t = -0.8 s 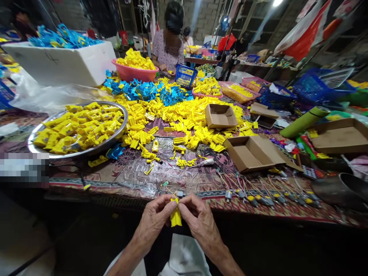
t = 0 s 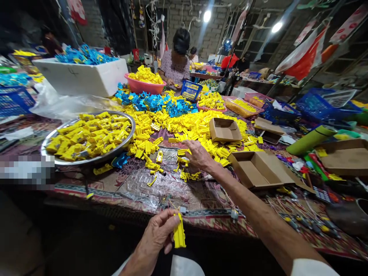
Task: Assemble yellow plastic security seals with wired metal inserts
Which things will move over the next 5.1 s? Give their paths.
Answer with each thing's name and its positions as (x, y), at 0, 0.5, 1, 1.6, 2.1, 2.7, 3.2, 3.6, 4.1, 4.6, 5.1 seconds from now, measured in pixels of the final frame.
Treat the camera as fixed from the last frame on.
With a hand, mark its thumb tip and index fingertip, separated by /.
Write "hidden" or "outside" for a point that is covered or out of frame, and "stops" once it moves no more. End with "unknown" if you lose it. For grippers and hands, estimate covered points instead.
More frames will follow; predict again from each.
yellow plastic housing with wired insert: (179, 232) (181, 234) (183, 235) (186, 233) (182, 226) (183, 221) (181, 220) (184, 218) stops
yellow plastic cover piece: hidden hidden hidden hidden hidden (195, 200) (208, 209) (207, 218) (191, 221) (190, 219) (189, 218)
left hand: (181, 216)/(182, 223) (183, 217)/(186, 224) (185, 219)/(187, 223) (187, 218)/(189, 220) (181, 211)/(183, 213) (181, 209)/(182, 211) (179, 208)/(180, 209) (181, 209)/(180, 207) (183, 210)/(181, 207) (183, 212)/(183, 208) (187, 216)/(183, 207)
right hand: (186, 153)/(181, 145) (221, 165)/(217, 162) (221, 170)/(221, 158) (219, 167)/(215, 164) (203, 203)/(199, 200) (197, 198)/(194, 192) (214, 214)/(210, 207) (207, 224)/(209, 218) (192, 228)/(193, 227) (191, 226)/(192, 224) (191, 224)/(192, 222)

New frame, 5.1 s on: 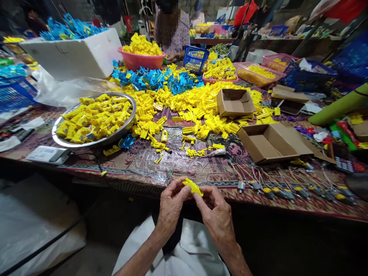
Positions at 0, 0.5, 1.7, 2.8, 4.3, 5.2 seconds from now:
yellow plastic housing with wired insert: (191, 188) (190, 188) (191, 185) (187, 185) (187, 184) (180, 182)
left hand: (192, 187)/(189, 180) (187, 184)/(185, 179) (189, 187)/(187, 181) (187, 193)/(190, 185) (185, 187)/(185, 184) (178, 178)/(181, 175)
right hand: (196, 193)/(197, 192) (192, 198)/(201, 181) (194, 190)/(195, 192) (189, 188)/(192, 178) (183, 195)/(189, 185) (187, 201)/(193, 185)

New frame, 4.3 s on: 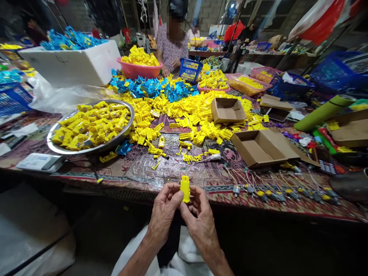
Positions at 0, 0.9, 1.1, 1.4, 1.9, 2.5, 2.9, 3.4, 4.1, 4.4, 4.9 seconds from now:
yellow plastic housing with wired insert: (185, 189) (177, 187) (179, 188) (177, 187) (180, 196) (176, 203) (177, 201) (180, 199) (179, 196) stops
left hand: (183, 192)/(182, 189) (176, 183)/(179, 180) (177, 185)/(178, 178) (181, 188)/(178, 179) (180, 194)/(182, 181) (175, 197)/(175, 178) (178, 198)/(180, 187) (179, 195)/(181, 188) (181, 193)/(180, 188) stops
right hand: (181, 200)/(186, 190) (185, 207)/(190, 190) (183, 201)/(185, 194) (183, 195)/(182, 196) (190, 175)/(190, 174) (184, 175)/(182, 171) (187, 184)/(182, 179) (192, 188)/(189, 186) (188, 190)/(187, 190) (186, 196)/(184, 195) (188, 199)/(180, 199)

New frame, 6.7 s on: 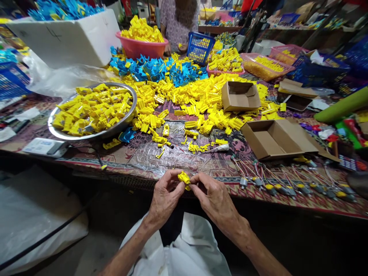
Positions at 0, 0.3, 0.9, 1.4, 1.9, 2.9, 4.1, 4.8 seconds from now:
left hand: (186, 183)/(185, 175) (186, 182)/(184, 173) (185, 185)/(180, 168) (183, 186)/(184, 181) (184, 185)/(184, 181) (182, 187)/(183, 183) (182, 188)/(181, 185) (178, 188)/(177, 184)
right hand: (193, 185)/(190, 186) (192, 184)/(192, 176) (189, 182)/(191, 173) (187, 183)/(187, 178) (188, 183)/(187, 178) (186, 184)/(188, 181) (185, 186)/(188, 183) (183, 187)/(186, 184)

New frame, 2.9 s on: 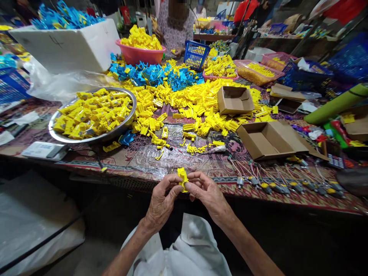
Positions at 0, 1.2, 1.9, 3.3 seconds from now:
yellow plastic housing with wired insert: (183, 179) (182, 181) (180, 181) (170, 180)
left hand: (182, 187)/(183, 183) (181, 188)/(180, 184) (178, 188)/(176, 184) (173, 183)/(171, 172)
right hand: (185, 184)/(187, 181) (184, 186)/(187, 183) (183, 186)/(185, 183) (198, 196)/(202, 175)

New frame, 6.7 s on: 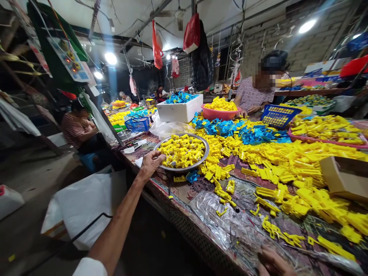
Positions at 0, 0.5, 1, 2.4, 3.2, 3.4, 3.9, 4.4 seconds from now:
yellow plastic housing half: hidden hidden hidden (239, 232) (245, 246) (250, 252) (250, 248) (255, 251)
left hand: (167, 155)/(165, 155) (163, 154)/(162, 155) (168, 155)/(164, 152) (235, 229)/(234, 220) (245, 245)/(237, 237) (259, 259)/(243, 230) (252, 247)/(242, 225) (262, 256)/(260, 254)

